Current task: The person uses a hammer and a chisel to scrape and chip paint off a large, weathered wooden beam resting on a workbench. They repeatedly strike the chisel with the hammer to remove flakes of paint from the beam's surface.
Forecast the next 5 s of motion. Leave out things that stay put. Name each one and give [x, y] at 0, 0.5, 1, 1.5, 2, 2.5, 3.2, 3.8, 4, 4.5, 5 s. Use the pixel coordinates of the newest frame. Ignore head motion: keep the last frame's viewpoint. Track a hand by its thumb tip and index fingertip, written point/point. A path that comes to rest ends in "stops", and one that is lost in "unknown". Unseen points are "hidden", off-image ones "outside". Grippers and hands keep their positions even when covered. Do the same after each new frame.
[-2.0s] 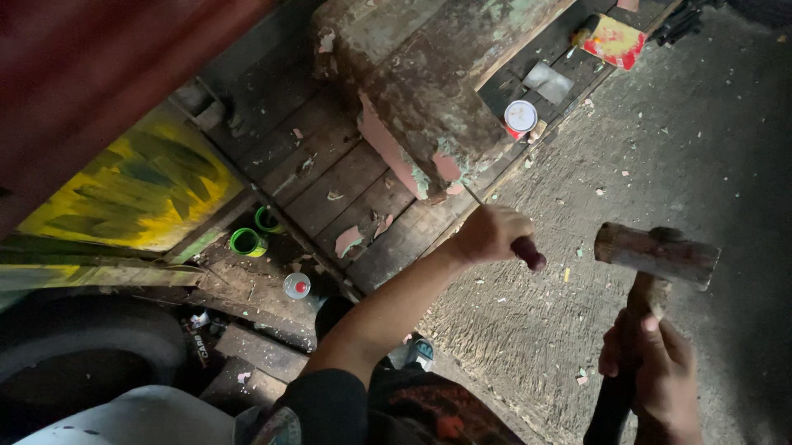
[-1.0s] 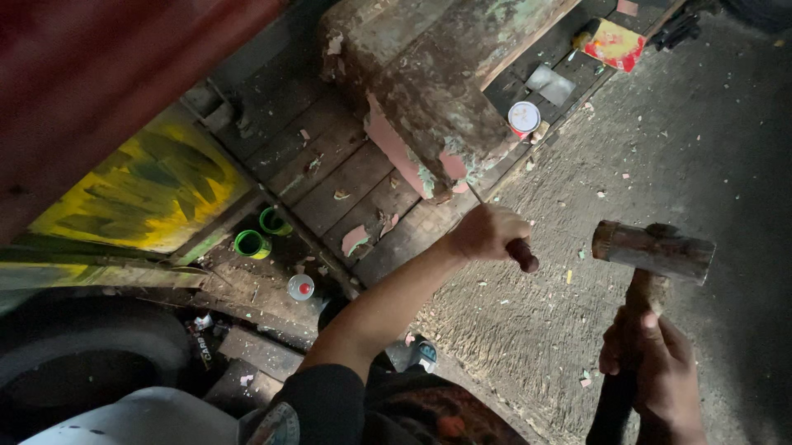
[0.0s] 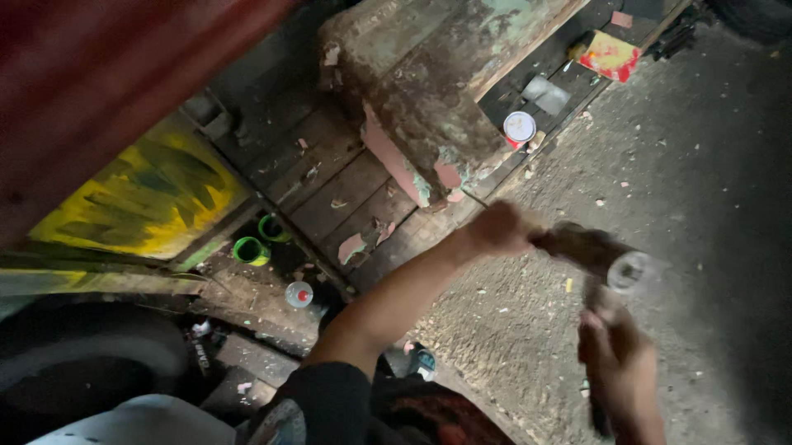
metal-headed hammer with black grip: [601, 287] [619, 296] [616, 300] [688, 339] [667, 322] [648, 319] [636, 314] [625, 309] [650, 329] [676, 334] [641, 335]
chisel with dark red handle: [530, 232] [515, 240] [522, 237] [526, 235] [527, 235] [533, 241] [522, 239] [533, 241] [533, 240] [535, 251] [513, 261]
left hand: [545, 240]/[533, 243] [522, 239]/[520, 237] [531, 236]/[526, 239] [532, 238]/[525, 240] [534, 242]/[524, 238] [546, 253]/[521, 243] [519, 244]/[511, 236] [538, 247]/[522, 244] [528, 243]/[519, 243] [536, 258]/[528, 252] [532, 273]/[507, 256]
right hand: [600, 320]/[594, 328] [615, 324]/[596, 334] [613, 330]/[594, 339] [640, 352]/[617, 349] [657, 348]/[627, 349] [643, 346]/[616, 353] [632, 344]/[603, 350] [622, 337]/[595, 346] [640, 355]/[612, 352] [660, 360]/[632, 366] [637, 364]/[610, 372]

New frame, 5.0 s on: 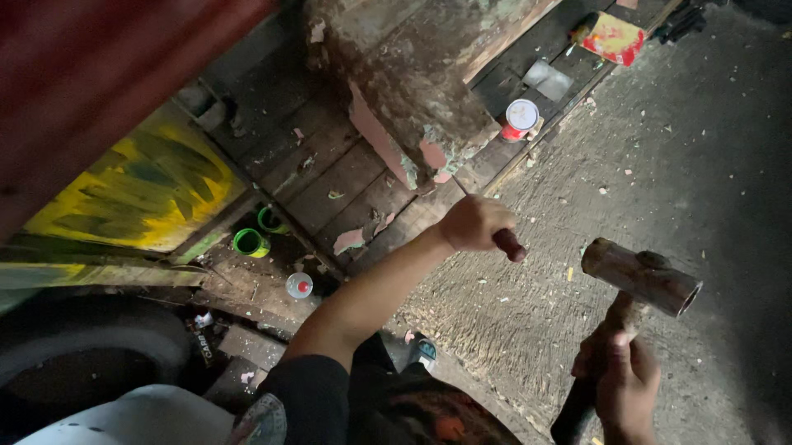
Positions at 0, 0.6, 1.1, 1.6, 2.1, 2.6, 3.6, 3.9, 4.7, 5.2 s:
metal-headed hammer with black grip: [627, 305] [621, 298] [576, 296] [634, 274] [713, 290] [641, 261] [625, 274] stops
chisel with dark red handle: [502, 237] [501, 239] [513, 208] [520, 207] [525, 208] [519, 216] [523, 223] [521, 215] [505, 210] [514, 216]
left hand: [521, 248]/[497, 233] [520, 249]/[497, 233] [529, 216]/[520, 208] [531, 209]/[522, 205] [534, 208]/[524, 208] [527, 213]/[517, 210] [524, 227]/[518, 224] [520, 216]/[516, 218] [512, 216]/[505, 211] [518, 214]/[514, 216]
right hand: [624, 332]/[598, 343] [611, 323]/[591, 330] [569, 310]/[569, 314] [627, 303]/[609, 310] [618, 290]/[612, 295] [635, 289]/[613, 300] [619, 299]/[599, 308] [616, 308]/[601, 312] [615, 300]/[589, 314] [612, 298]/[591, 309]

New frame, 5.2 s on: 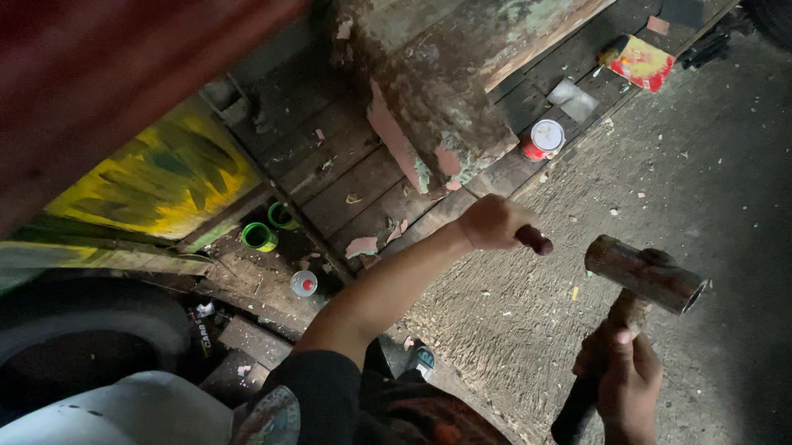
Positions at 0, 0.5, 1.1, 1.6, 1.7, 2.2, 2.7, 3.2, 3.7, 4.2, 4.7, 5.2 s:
metal-headed hammer with black grip: [632, 302] [735, 318] [595, 301] [616, 295] [617, 298] [646, 322] [670, 318] [675, 312] [707, 347] outside outside outside
chisel with dark red handle: [525, 234] [548, 224] [516, 230] [522, 238] [525, 236] [544, 233] [555, 238] [568, 252] [582, 247] [684, 275] [784, 312] outside
left hand: [529, 232]/[525, 233] [546, 228]/[538, 226] [515, 229]/[514, 226] [529, 240]/[517, 235] [526, 236]/[521, 231] [548, 245]/[525, 238] [553, 244]/[536, 239] [558, 252]/[554, 251] [586, 254]/[563, 248] [686, 276]/[683, 273] outside/[775, 312] outside
right hand: [624, 328]/[599, 337] [711, 341]/[672, 345] [588, 320]/[567, 334] [609, 320]/[590, 331] [612, 321]/[592, 333] [628, 340]/[607, 340] [661, 339]/[633, 344] [666, 335]/[641, 345] [699, 373]/[667, 377] outside/[791, 403] outside outside

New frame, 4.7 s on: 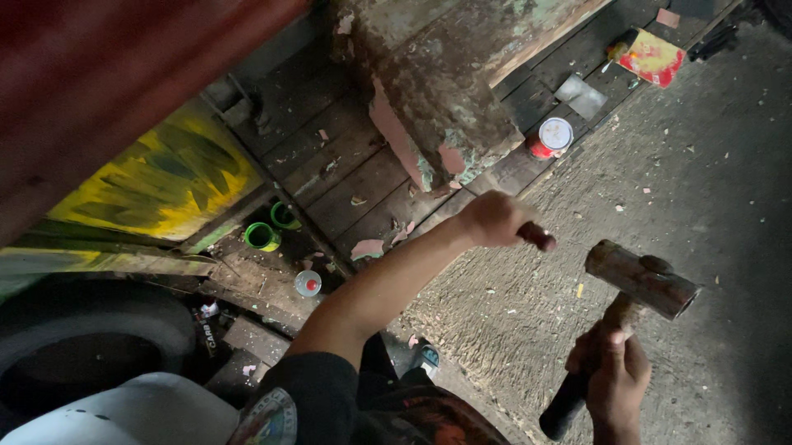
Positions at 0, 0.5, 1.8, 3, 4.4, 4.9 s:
metal-headed hammer with black grip: [624, 307] [705, 349] [605, 292] [570, 261] [518, 217] [573, 220]
chisel with dark red handle: [527, 231] [628, 262] [544, 223] [471, 205] [431, 176] [422, 231]
left hand: [540, 236]/[523, 232] [629, 265]/[613, 262] [525, 223]/[525, 220] [494, 212]/[486, 200] [449, 173]/[431, 184] [437, 224]/[421, 238]
right hand: [619, 330]/[593, 332] [699, 366]/[683, 378] [611, 307]/[576, 312] [572, 280]/[544, 298] [518, 239]/[513, 246] [577, 233]/[561, 242]

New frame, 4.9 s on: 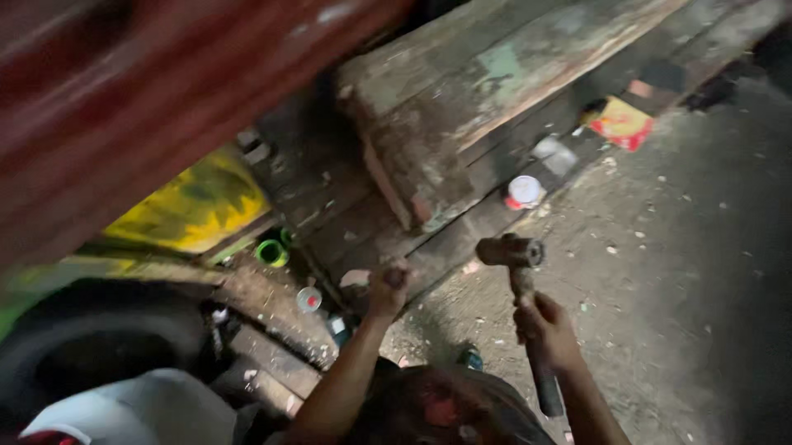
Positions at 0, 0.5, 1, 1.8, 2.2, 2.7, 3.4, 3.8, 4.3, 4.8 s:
metal-headed hammer with black grip: [521, 279] [518, 279] [529, 284] [508, 320] [544, 329] [532, 323] [522, 338] [514, 363] [527, 337] [517, 333]
chisel with dark red handle: [396, 276] [380, 228] [393, 239] [426, 286] [436, 279] [441, 288] [437, 286] [450, 275] [461, 262] [460, 283]
left hand: [410, 270]/[395, 282] [404, 223]/[395, 235] [408, 238]/[403, 245] [441, 286]/[432, 278] [446, 263]/[440, 270] [468, 289]/[445, 284] [457, 276]/[438, 278] [462, 274]/[451, 269] [475, 263]/[463, 260] [472, 276]/[456, 275]
right hand: [522, 292]/[512, 298] [520, 299]/[508, 306] [532, 304]/[521, 312] [509, 337]/[506, 328] [547, 345]/[539, 344] [534, 341]/[524, 340] [521, 360]/[511, 359] [501, 370]/[510, 365] [512, 362]/[518, 355] [504, 353]/[505, 351]

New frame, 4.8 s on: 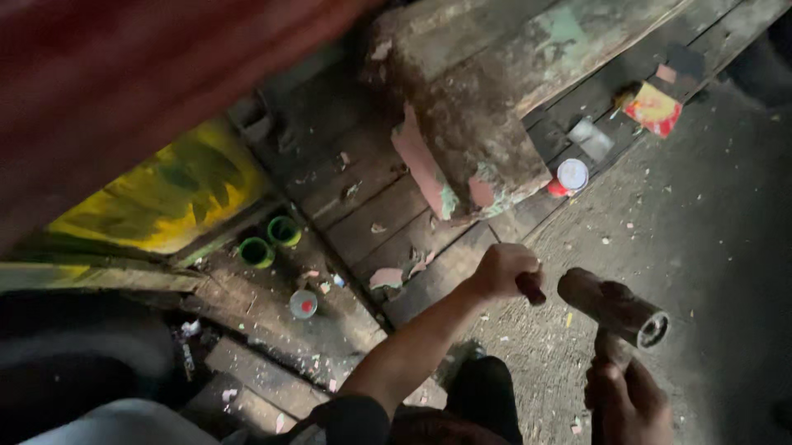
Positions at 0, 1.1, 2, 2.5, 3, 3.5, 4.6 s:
metal-headed hammer with black grip: [613, 339] [661, 385] [603, 352] [603, 363] [593, 364] [595, 359] [677, 358]
chisel with dark red handle: [525, 282] [529, 271] [514, 282] [516, 285] [518, 287] [528, 279] [569, 249]
left hand: [538, 274]/[520, 273] [552, 268]/[532, 266] [534, 264]/[512, 269] [542, 290]/[526, 281] [534, 294]/[523, 282] [554, 290]/[533, 277] [572, 254]/[564, 251]
right hand: [604, 364]/[594, 360] [605, 372]/[613, 359] [598, 377]/[590, 372] [599, 388]/[591, 379] [593, 392]/[581, 386] [593, 392]/[580, 390] [673, 385]/[647, 390]

